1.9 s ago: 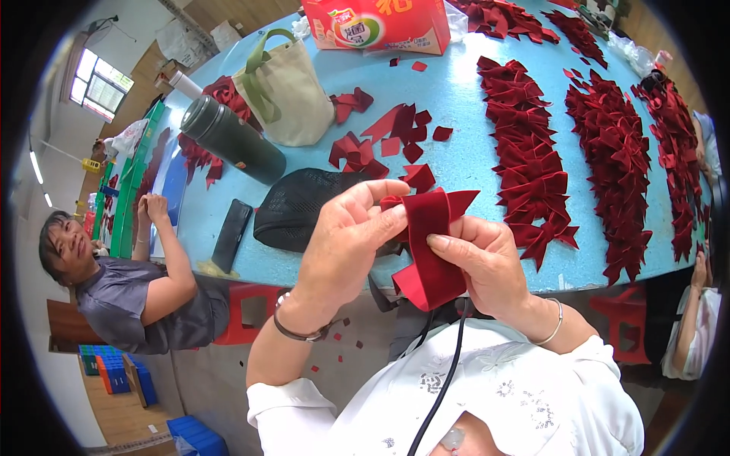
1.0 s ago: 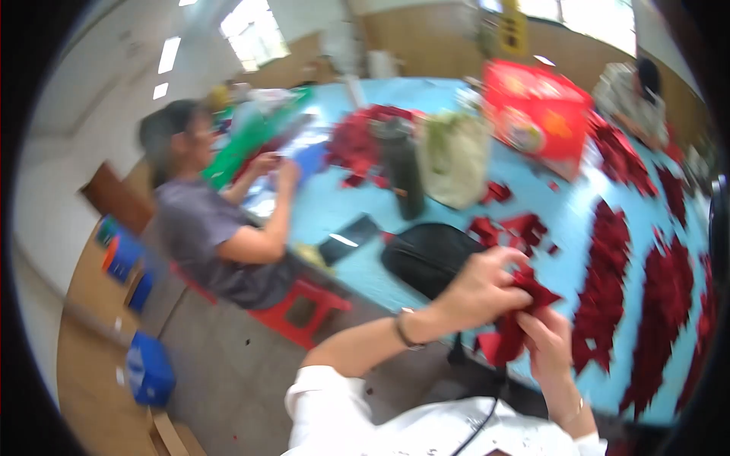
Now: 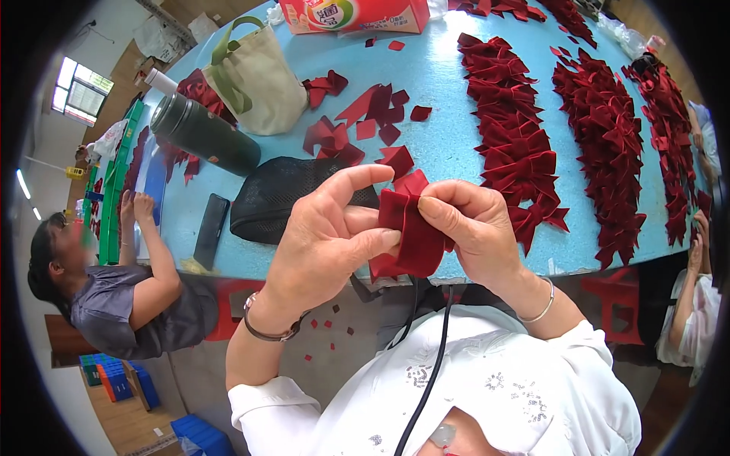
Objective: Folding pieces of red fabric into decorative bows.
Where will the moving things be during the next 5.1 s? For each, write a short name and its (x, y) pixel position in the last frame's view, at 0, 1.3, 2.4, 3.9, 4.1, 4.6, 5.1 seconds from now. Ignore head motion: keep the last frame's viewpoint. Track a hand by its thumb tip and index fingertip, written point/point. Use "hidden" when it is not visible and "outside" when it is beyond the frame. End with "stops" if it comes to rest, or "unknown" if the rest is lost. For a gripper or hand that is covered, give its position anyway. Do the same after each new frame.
red velvet ribbon: (411, 231) (409, 229) (403, 241) (409, 244) (406, 244) (445, 320) (435, 300)
left hand: (396, 242)/(386, 175) (388, 226)/(378, 201) (378, 229)/(380, 224) (398, 233)/(397, 213) (390, 238)/(386, 222) (414, 338)/(431, 331) (400, 348)/(425, 337)
right hand: (428, 203)/(416, 202) (428, 212)/(416, 209) (420, 220)/(412, 219) (415, 282)/(412, 236) (403, 291)/(396, 265) (433, 268)/(423, 248) (440, 242)/(421, 222)

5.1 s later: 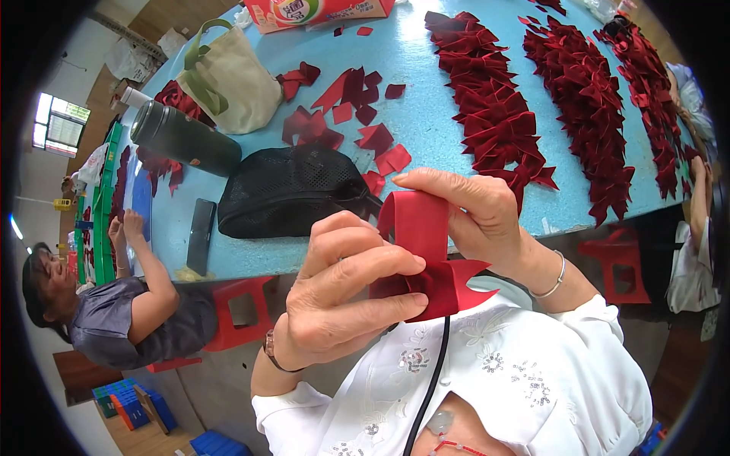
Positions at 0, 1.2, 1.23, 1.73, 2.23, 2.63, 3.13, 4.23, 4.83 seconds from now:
red velvet ribbon: (429, 260) (426, 223) (427, 229) (480, 213) (478, 192) (483, 199) (452, 228) (449, 210) (458, 227)
left hand: (399, 317)/(423, 299) (403, 207)/(393, 187) (406, 203)/(398, 184) (422, 211)/(420, 197) (433, 219)/(433, 197) (435, 205)/(436, 183) (421, 191)/(419, 183) (444, 212)/(453, 190) (446, 239)/(453, 211)
right hand: (426, 202)/(403, 182) (441, 226)/(426, 222) (446, 220)/(433, 219) (508, 167)/(477, 193) (500, 141)/(474, 181) (502, 148)/(479, 185) (472, 208)/(459, 222) (455, 213)/(439, 209) (445, 219)/(441, 204)

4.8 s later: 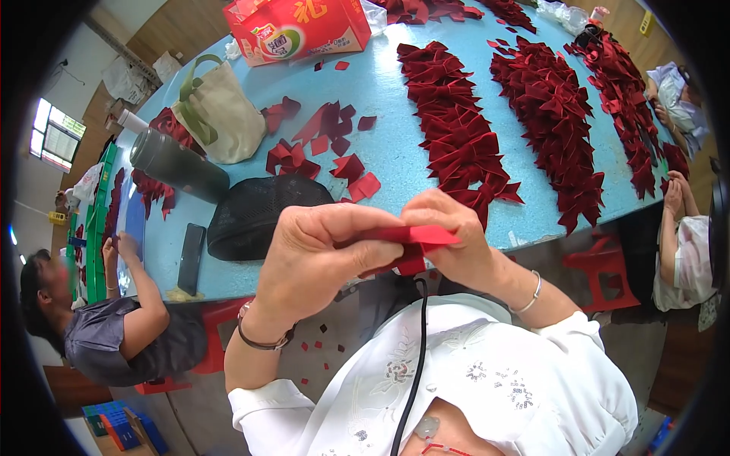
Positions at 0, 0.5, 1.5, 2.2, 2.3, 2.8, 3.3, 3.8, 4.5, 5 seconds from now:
red velvet ribbon: (413, 241) (399, 232) (383, 215) (411, 218) (412, 217) (427, 210) (449, 192) (457, 180) (462, 168) (471, 172)
left hand: (396, 249)/(403, 226) (392, 264)/(387, 235) (390, 205)/(373, 164) (412, 214)/(402, 182) (413, 220)/(405, 187) (422, 209)/(416, 180) (443, 191)/(432, 160) (446, 175)/(427, 138) (458, 191)/(459, 170) (478, 207)/(486, 191)
right hand: (407, 236)/(400, 222) (417, 173)/(414, 163) (437, 212)/(440, 187) (434, 221)/(435, 208) (430, 224)/(431, 211) (439, 216)/(436, 203) (462, 196)/(455, 182) (476, 185)/(464, 172) (478, 183)/(474, 167) (487, 185)/(484, 170)

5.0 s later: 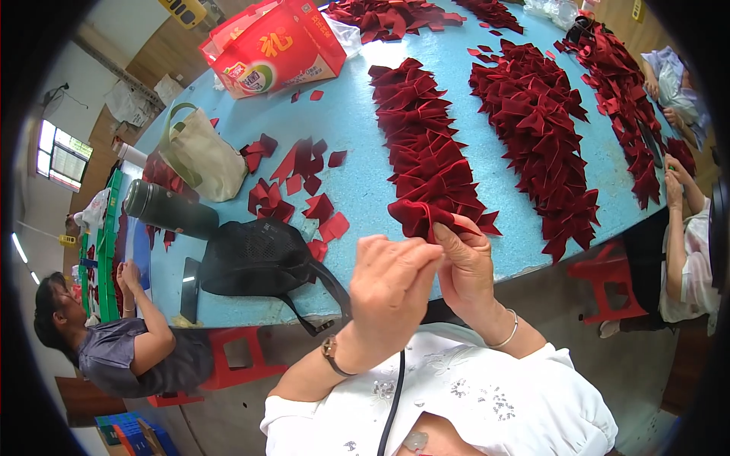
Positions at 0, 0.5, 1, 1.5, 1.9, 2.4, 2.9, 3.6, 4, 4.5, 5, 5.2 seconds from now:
red velvet ribbon: (422, 219) (430, 217) (430, 220) (427, 220) (426, 220) (427, 225) (431, 230) (425, 233) (429, 234) (430, 229) stops
left hand: (428, 257)/(431, 245) (427, 246)/(430, 226) (418, 232)/(417, 209) (416, 233)/(418, 214) (416, 240)/(416, 219) (409, 236)/(416, 216) (407, 235)/(403, 217) (407, 247)/(403, 227) (413, 244)/(410, 227) (418, 245)/(419, 234) (418, 237)/(419, 227) (419, 241)/(417, 228)

